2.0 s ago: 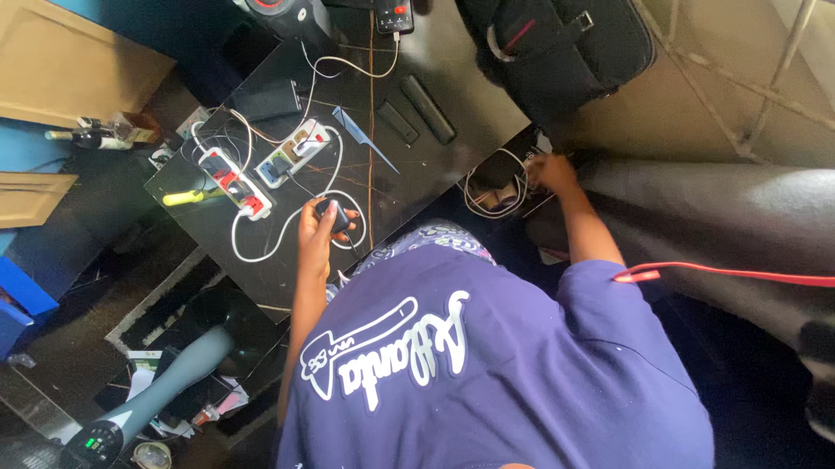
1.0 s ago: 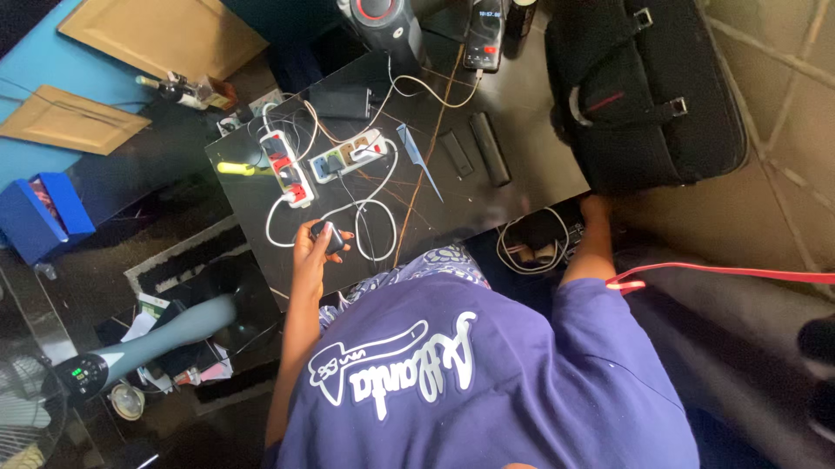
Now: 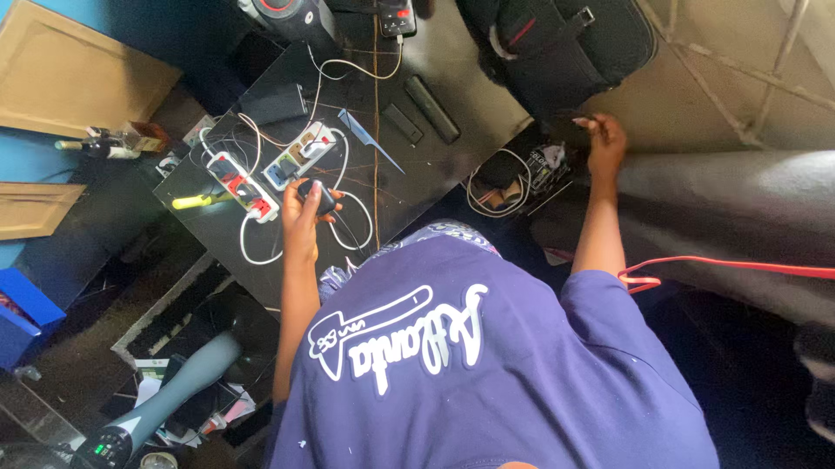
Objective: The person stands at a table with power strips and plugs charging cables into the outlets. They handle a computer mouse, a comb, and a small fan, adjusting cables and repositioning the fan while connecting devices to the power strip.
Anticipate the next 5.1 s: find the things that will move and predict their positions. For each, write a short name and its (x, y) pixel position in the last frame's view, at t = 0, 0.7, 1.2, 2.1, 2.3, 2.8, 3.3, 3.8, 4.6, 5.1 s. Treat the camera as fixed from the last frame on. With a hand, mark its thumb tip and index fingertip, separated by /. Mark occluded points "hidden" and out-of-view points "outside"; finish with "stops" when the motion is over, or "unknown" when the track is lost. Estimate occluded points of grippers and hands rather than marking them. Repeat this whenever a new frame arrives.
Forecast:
black mouse-shaped device: (317, 198) (392, 180) (338, 189) (245, 199) (220, 214) (220, 260) (250, 272) (284, 272) (258, 294) (264, 261)
grey USB cable: (574, 128) (457, 62) (389, 67) (280, 95) (223, 127) (222, 136) (240, 197) (284, 206) (271, 241) (268, 228)
dark drawer holding cables: (517, 180) (517, 180) (517, 180) (517, 180) (509, 167) (507, 155) (509, 160) (540, 147) stops
left hand: (314, 187)/(311, 181) (410, 194)/(407, 180) (345, 198)/(368, 145) (252, 220)/(265, 172) (225, 232)/(227, 184) (233, 280)/(218, 245) (266, 287)/(253, 253) (301, 282)/(291, 247) (261, 286)/(253, 260) (254, 259)/(241, 235)
right hand: (590, 118)/(585, 117) (504, 57)/(492, 55) (451, 62)/(441, 59) (554, 150)/(553, 151) (555, 141)/(552, 144) (549, 115)/(546, 118) (525, 118)/(534, 115) (347, 164)/(310, 123) (293, 218)/(297, 221) (291, 224)/(300, 230)

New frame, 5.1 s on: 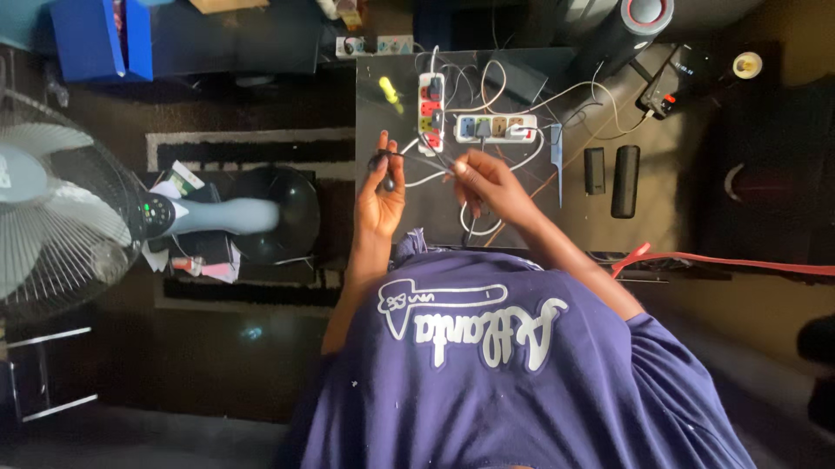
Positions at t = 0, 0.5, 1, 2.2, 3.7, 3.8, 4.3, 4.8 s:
black mouse-shaped device: (384, 171) (395, 179) (389, 189) (312, 243) (203, 285) (203, 288) (209, 274) (218, 273)
grey USB cable: (424, 150) (418, 160) (405, 167) (273, 307) (241, 290) (237, 290) (241, 278) (242, 278)
left hand: (383, 163)/(382, 134) (377, 159)/(381, 154) (374, 169)/(376, 172) (209, 318)/(196, 321) (222, 237)/(223, 244) (208, 231)/(211, 231) (215, 210)/(221, 211) (215, 197)/(218, 196)
right hand: (459, 165)/(453, 175) (454, 162)/(445, 159) (403, 200)/(402, 173) (315, 246)/(315, 232) (215, 287)/(162, 269) (214, 288)/(157, 268) (227, 283)/(173, 259) (234, 280)/(184, 253)

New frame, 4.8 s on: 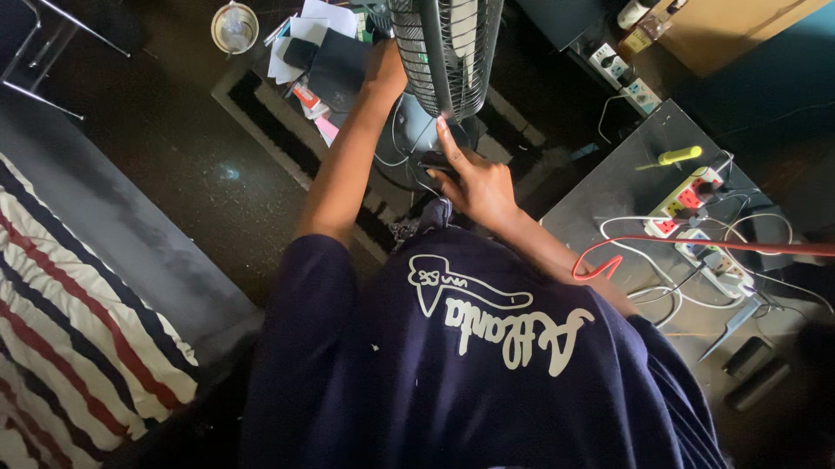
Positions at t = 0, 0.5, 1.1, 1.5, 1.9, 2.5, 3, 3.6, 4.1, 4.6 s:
black mouse-shaped device: (438, 163) (437, 158) (438, 160) (439, 157) (438, 157) (438, 157) (433, 158) (415, 124) (422, 125) (436, 117)
grey USB cable: (393, 158) (394, 155) (394, 154) (399, 151) (406, 161) (400, 157) (394, 163) (393, 161) (394, 155) (388, 131)
grey-blue standing fan: (433, 55) (433, 55) (433, 55) (433, 55) (433, 55) (433, 55) (433, 55) (433, 55) (433, 55) (417, 40)
left hand: (411, 49)/(410, 50) (411, 42)/(406, 41) (405, 43)/(403, 44) (420, 40)/(416, 36) (429, 54)/(433, 58) (399, 60)/(393, 53) (368, 73)/(365, 81) (360, 113)/(369, 105) (371, 106)/(369, 91) (380, 45)/(380, 47)
right hand: (432, 176)/(442, 121) (432, 174)/(441, 120) (431, 175)/(442, 119) (431, 173)/(442, 118) (430, 173)/(441, 118) (432, 171)/(443, 116) (430, 174)/(434, 124) (407, 130)/(391, 69) (412, 126)/(421, 132) (429, 125)/(437, 114)

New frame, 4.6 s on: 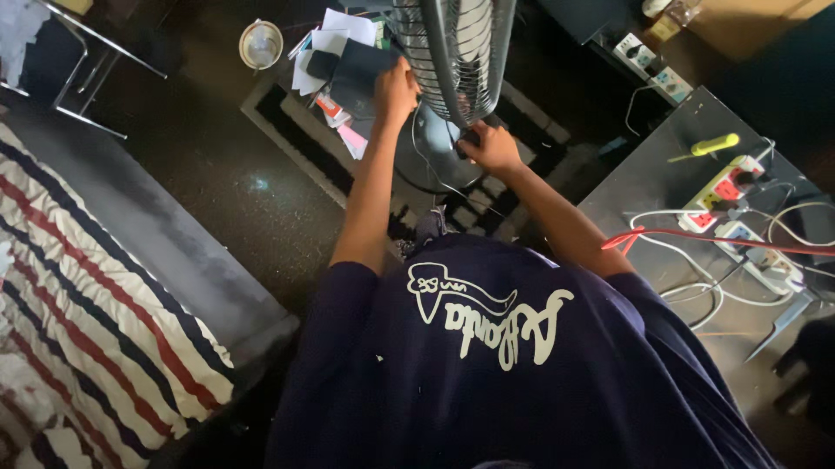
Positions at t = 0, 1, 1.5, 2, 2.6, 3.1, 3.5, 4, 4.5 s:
black mouse-shaped device: (468, 138) (464, 137) (460, 139) (460, 139) (463, 138) (444, 151) stops
grey USB cable: (421, 154) (420, 147) (419, 148) (419, 149) (418, 147) (415, 138) (412, 137) (413, 138) (417, 154)
grey-blue standing fan: (446, 65) (440, 61) (438, 60) (437, 63) (435, 63) (435, 57) (432, 57) stops
left hand: (411, 74)/(411, 75) (419, 74)/(413, 80) (429, 63)/(425, 64) (426, 64)/(424, 57) (424, 60)/(423, 56) (409, 57)/(414, 50) (398, 67)/(403, 56) (421, 43)/(420, 40) (446, 57)/(445, 44)
right hand: (462, 146)/(469, 134) (462, 136)/(452, 130) (461, 136)/(450, 132) (460, 137)/(450, 131) (464, 134)/(460, 127) (437, 159)/(434, 150) (436, 165)/(430, 149) stops

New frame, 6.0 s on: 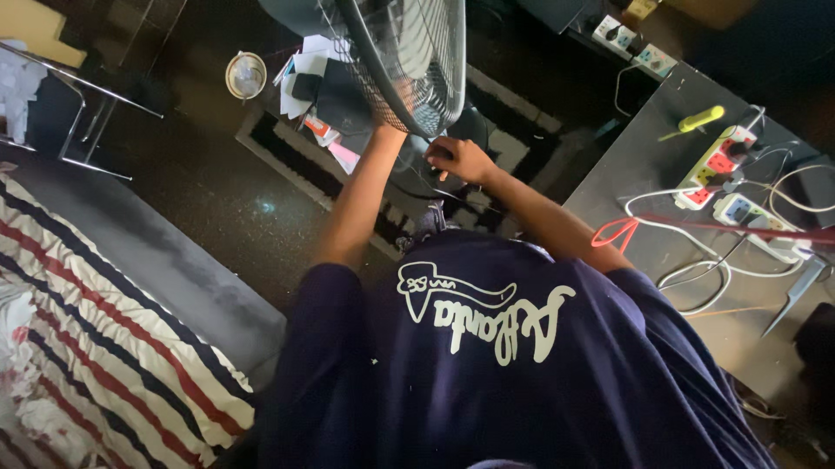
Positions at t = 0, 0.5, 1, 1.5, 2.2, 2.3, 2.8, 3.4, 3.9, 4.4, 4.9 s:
black mouse-shaped device: (438, 152) (438, 148) (422, 163) (431, 164) (503, 190) (522, 200) hidden hidden hidden hidden (690, 262)
grey USB cable: (411, 189) (436, 192) (446, 201) (439, 197) (517, 223) (536, 229) (635, 260) (646, 234) (663, 235) (684, 236) (711, 252)
light blue tail comb: (799, 289) (799, 289) (799, 289) (799, 289) (799, 289) (799, 289) (799, 289) (799, 289) outside outside outside
left hand: (415, 75)/(414, 61) (393, 152)/(402, 140) (411, 189)/(417, 160) (413, 176)/(419, 164) (500, 172)/(512, 173) (529, 178)/(537, 182) (637, 207)/(630, 214) (658, 212)/(634, 234) (689, 202)/(651, 239) (692, 216)/(682, 242) (721, 238)/(704, 264)
right hand: (433, 162)/(430, 156) (434, 151)/(428, 143) (427, 179)/(427, 154) (429, 186)/(413, 144) (537, 155)/(524, 142) (561, 160)/(546, 146) (695, 195)/(695, 179) (718, 254)/(749, 259) (728, 250)/(735, 255) outside outside

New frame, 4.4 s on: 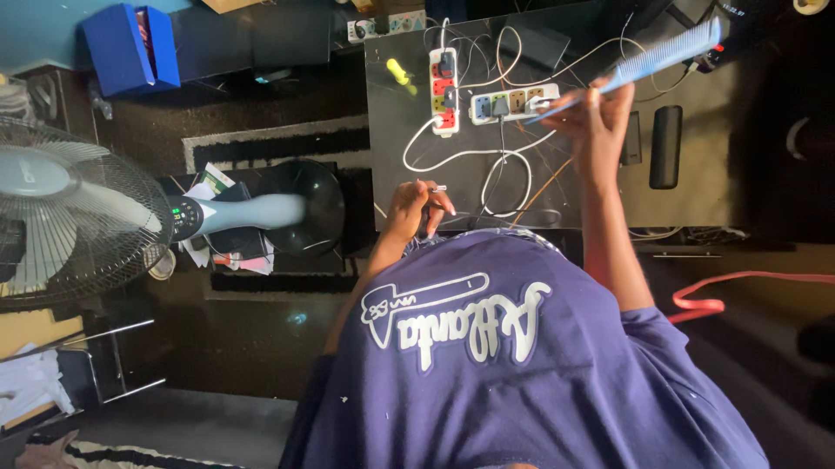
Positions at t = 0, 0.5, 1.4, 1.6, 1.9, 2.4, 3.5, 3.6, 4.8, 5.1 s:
light blue tail comb: (626, 72) hidden (388, 242) (383, 273) (370, 279) (419, 213) (400, 244) (406, 248) (431, 153) (445, 187)
left hand: (418, 185)/(443, 202) (416, 201)/(449, 215) (411, 184)/(427, 184) (417, 188)/(427, 183) (422, 191)/(427, 184) (423, 190)/(431, 182) (419, 191)/(430, 183) (421, 189)/(431, 182) (423, 183)/(430, 181) (419, 180)/(428, 174)
right hand: (594, 91)/(599, 84) (503, 180)/(518, 167) (474, 166)/(493, 151) (477, 171)/(498, 160) (479, 169)/(501, 158) (465, 162)/(486, 150) (468, 171)/(489, 160) (468, 175)/(489, 163) (450, 147)/(463, 132) (458, 155)/(476, 140)

